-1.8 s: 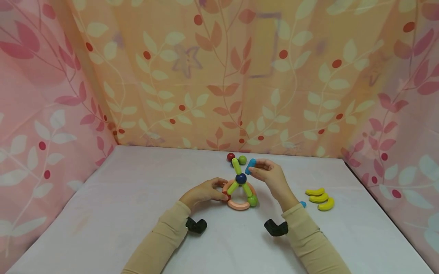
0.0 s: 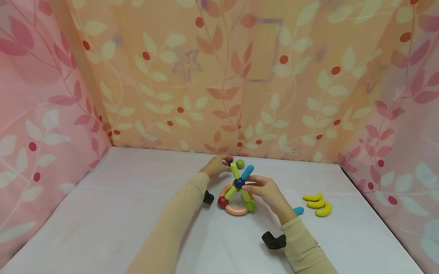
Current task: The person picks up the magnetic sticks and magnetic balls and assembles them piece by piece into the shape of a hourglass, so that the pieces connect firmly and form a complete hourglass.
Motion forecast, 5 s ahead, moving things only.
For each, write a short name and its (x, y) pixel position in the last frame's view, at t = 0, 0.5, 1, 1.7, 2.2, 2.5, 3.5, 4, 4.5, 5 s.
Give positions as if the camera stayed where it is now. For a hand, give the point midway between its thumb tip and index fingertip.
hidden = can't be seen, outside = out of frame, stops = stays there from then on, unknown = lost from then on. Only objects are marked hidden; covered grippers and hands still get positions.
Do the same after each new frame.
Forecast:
dark blue magnetic ball: (229, 169) (228, 170) (226, 171) (228, 156) stops
green magnetic ball: (240, 164) (240, 164) (240, 164) (240, 164) (240, 164) (240, 164) (240, 164) (241, 167) (256, 162) (263, 157)
red magnetic ball: (229, 160) (229, 160) (229, 164) (228, 172) (228, 172) (228, 172) (228, 172) (228, 172) hidden hidden
left hand: (233, 165) (233, 171) (226, 172) (228, 155) (230, 158) (230, 159) stops
right hand: (242, 183) (242, 182) (242, 182) (242, 182) (243, 182) (255, 171) (239, 160) (239, 167) (255, 161) (262, 157)

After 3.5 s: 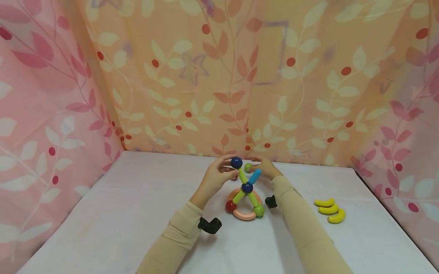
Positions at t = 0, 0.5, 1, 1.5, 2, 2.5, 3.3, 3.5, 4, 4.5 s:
green magnetic ball: (248, 167) (249, 170) (263, 166) (270, 161) (264, 164) stops
left hand: (237, 163) (237, 163) (238, 164) (239, 164) (240, 164) (239, 166) (247, 175) (249, 176) stops
right hand: (247, 163) (247, 170) (262, 165) (269, 160) (262, 163) (266, 163) (266, 163) (266, 163) (279, 165) (314, 182)

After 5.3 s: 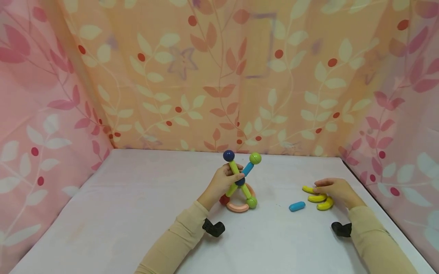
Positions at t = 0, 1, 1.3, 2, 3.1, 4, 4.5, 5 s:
yellow curved magnetic stick: (311, 190) (281, 161) (262, 149) (252, 147) (241, 152) stops
left hand: (243, 171) (243, 171) (243, 172) (241, 168) (227, 154) stops
right hand: (315, 188) (281, 158) (264, 147) (252, 146) (243, 148) (245, 149) (246, 151) (261, 182)

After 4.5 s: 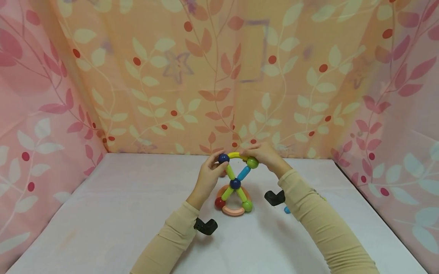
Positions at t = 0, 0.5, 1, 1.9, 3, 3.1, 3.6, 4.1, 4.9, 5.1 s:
blue magnetic stick: (244, 174) (244, 174) (244, 174) (223, 179) (231, 173) (231, 173) (230, 172) (229, 172) stops
dark blue magnetic ball: (224, 159) (223, 160) (228, 158) (237, 179) (243, 172) (243, 171) (240, 163) (231, 159) (222, 161) (222, 163)
green magnetic ball: (252, 162) (247, 161) (247, 161) (213, 175) (221, 167) (221, 167) hidden hidden hidden hidden
yellow curved magnetic stick: (237, 155) (236, 156) (236, 156) (225, 174) (232, 168) (232, 168) (231, 163) hidden hidden hidden
lime green magnetic stick: (230, 172) (230, 172) (231, 172) hidden (238, 178) (238, 178) (236, 173) (229, 172) (218, 174) (218, 175)
left hand: (226, 156) (225, 156) (224, 159) (213, 177) (220, 170) (220, 170) (228, 168) (230, 168) (219, 169) (217, 171)
right hand: (241, 153) (256, 184) (245, 200) (239, 177) (242, 173) (242, 172) (238, 163) (234, 158) (227, 172) (227, 176)

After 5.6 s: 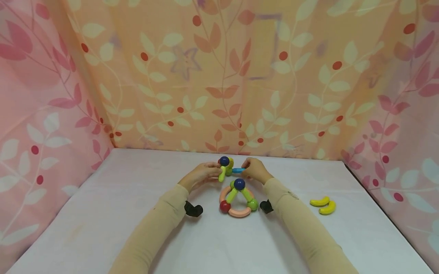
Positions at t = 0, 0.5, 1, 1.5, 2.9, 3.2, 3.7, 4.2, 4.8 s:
blue magnetic stick: (238, 170) (239, 173) (240, 175) (244, 176) (249, 173) stops
dark blue magnetic ball: (224, 161) (222, 161) (219, 161) (216, 163) (222, 159) stops
green magnetic ball: (228, 170) (232, 173) (232, 171) (235, 172) (252, 159) stops
yellow curved magnetic stick: (230, 162) (231, 162) (229, 161) (228, 161) (238, 152) stops
lime green magnetic stick: (222, 174) (221, 174) (218, 174) (218, 175) (229, 172) (230, 173) stops
left hand: (221, 169) (219, 170) (217, 169) (216, 171) (227, 169) (227, 170) (228, 170) (228, 169) (227, 157)
right hand: (241, 173) (241, 175) (239, 178) (242, 178) (248, 172) (247, 171) (247, 171) (247, 171) (251, 163)

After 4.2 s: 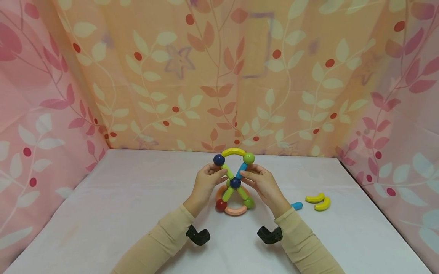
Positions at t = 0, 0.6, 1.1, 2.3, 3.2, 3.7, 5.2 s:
blue magnetic stick: (297, 205) (297, 205) (297, 205) (297, 205) (297, 205) (297, 205) (261, 185)
left hand: (224, 168) (222, 155) (224, 155) (227, 156) (226, 161) stops
right hand: (242, 169) (246, 161) (245, 161) (246, 161) (269, 175) (292, 196) (261, 181)

